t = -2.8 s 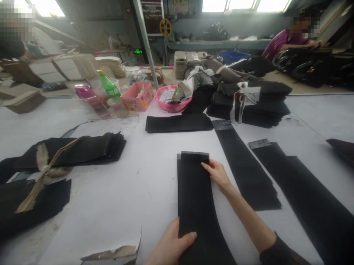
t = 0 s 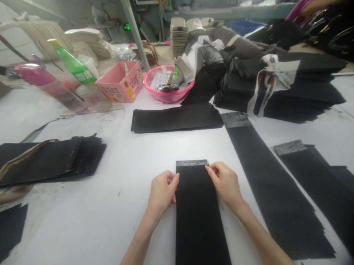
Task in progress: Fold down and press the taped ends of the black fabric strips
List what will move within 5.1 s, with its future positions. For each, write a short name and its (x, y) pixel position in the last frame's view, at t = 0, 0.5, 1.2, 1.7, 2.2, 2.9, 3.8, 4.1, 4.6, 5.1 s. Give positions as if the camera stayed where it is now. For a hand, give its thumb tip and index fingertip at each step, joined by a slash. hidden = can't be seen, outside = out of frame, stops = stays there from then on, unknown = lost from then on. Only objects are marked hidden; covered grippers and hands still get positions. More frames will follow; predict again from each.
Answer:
black fabric strip with narrow taped end: (200, 219) (200, 218) (200, 215) (200, 215) (200, 215) (200, 216) (200, 215) (200, 217) (202, 229) (201, 229)
left hand: (180, 174)/(177, 186) (180, 173)/(177, 185) (180, 174)/(177, 187) (180, 173)/(178, 187) (180, 174)/(177, 187) (180, 173)/(177, 186) (180, 174)/(177, 186) (180, 174)/(177, 186) (179, 175)/(177, 185) (177, 176)/(174, 175)
right hand: (207, 167)/(211, 174) (207, 166)/(211, 173) (208, 166)/(211, 172) (208, 166)/(211, 171) (208, 166)/(211, 172) (207, 166)/(211, 171) (208, 166)/(212, 169) (209, 166)/(211, 169) (209, 167)/(212, 168) (209, 169)/(202, 168)

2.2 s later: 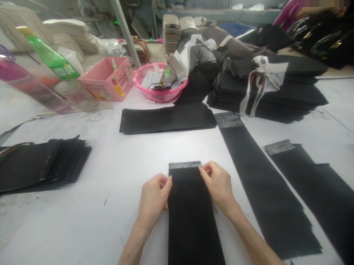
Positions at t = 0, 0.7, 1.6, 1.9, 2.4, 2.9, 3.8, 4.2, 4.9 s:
black fabric strip with narrow taped end: (193, 221) (194, 221) (193, 221) (193, 222) (195, 235) (194, 235) (196, 240) stops
left hand: (172, 177)/(170, 191) (172, 177)/(170, 190) (173, 177)/(170, 191) (172, 177)/(169, 190) (172, 178)/(170, 189) (169, 179)/(166, 179) (178, 180)/(183, 174) (174, 169)/(182, 161) (179, 175)/(184, 165)
right hand: (201, 167)/(204, 173) (201, 168)/(204, 173) (202, 168)/(205, 171) (202, 168)/(205, 171) (203, 168)/(206, 170) (202, 171)/(195, 170) (190, 168)/(189, 164) (190, 168)/(190, 165) (190, 169)/(188, 169)

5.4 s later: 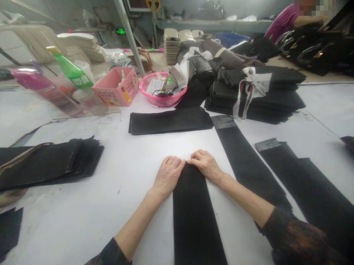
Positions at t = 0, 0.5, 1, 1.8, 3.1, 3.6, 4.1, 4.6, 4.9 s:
left hand: (182, 168)/(186, 162) (184, 168)/(187, 163) (184, 169)/(191, 161) (186, 169)/(194, 161) (185, 169)/(192, 162) (177, 166)/(178, 164) (174, 168)/(178, 163) stops
right hand: (191, 163)/(189, 162) (192, 164)/(190, 163) (198, 163)/(195, 162) (202, 164)/(197, 162) (204, 160)/(198, 155) (188, 165)/(183, 162) (189, 164)/(178, 161) (189, 165)/(179, 161) (190, 165)/(182, 162)

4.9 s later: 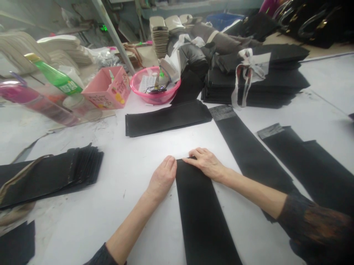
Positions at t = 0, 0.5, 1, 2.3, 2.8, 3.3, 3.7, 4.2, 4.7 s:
black fabric strip with narrow taped end: (204, 215) (204, 220) (204, 222) outside outside outside outside outside outside
left hand: (174, 167)/(178, 162) (174, 168)/(178, 165) (168, 168)/(175, 164) (153, 234)/(155, 234) (154, 244)/(159, 236) (124, 250)/(134, 237) (165, 251)/(160, 214) (175, 264)/(177, 264) outside
right hand: (191, 162)/(183, 159) (200, 160)/(201, 159) (191, 160)/(193, 159) (224, 204)/(216, 206) (192, 231)/(192, 227) (234, 206)/(229, 205) (204, 224)/(197, 222) (204, 257)/(204, 249) outside/(203, 264)

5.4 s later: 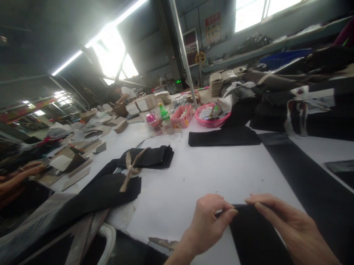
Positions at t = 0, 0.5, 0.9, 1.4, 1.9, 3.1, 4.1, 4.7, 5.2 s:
black fabric strip with narrow taped end: (257, 241) (255, 241) (256, 245) (265, 260) outside (286, 261) (239, 185) (222, 137) (216, 140)
left hand: (237, 214)/(238, 218) (229, 215)/(236, 217) (230, 218)/(228, 222) (217, 210)/(224, 213) (236, 208)/(238, 209) (205, 198)/(202, 186) (193, 157)/(191, 154) (191, 135)/(189, 136) (192, 138)/(188, 137)
right hand: (257, 207)/(253, 203) (258, 203)/(253, 198) (261, 202)/(256, 198) (259, 198)/(248, 197) (255, 200)/(246, 193) (266, 186)/(251, 187) (307, 241)/(304, 244) (263, 126)/(262, 130) (284, 177)/(277, 170)

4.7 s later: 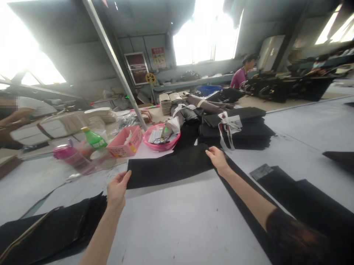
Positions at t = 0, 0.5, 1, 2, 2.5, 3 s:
black fabric strip with wide taped end: (249, 210) (249, 210) (249, 210) (254, 201) (258, 217) (263, 242)
left hand: (132, 171)/(130, 171) (139, 171)/(133, 169) (193, 216)/(194, 213) (235, 185)/(236, 175) (229, 178)/(228, 167) (237, 247)/(253, 227)
right hand: (206, 149)/(205, 152) (231, 203)/(225, 195) outside/(298, 259) outside unknown

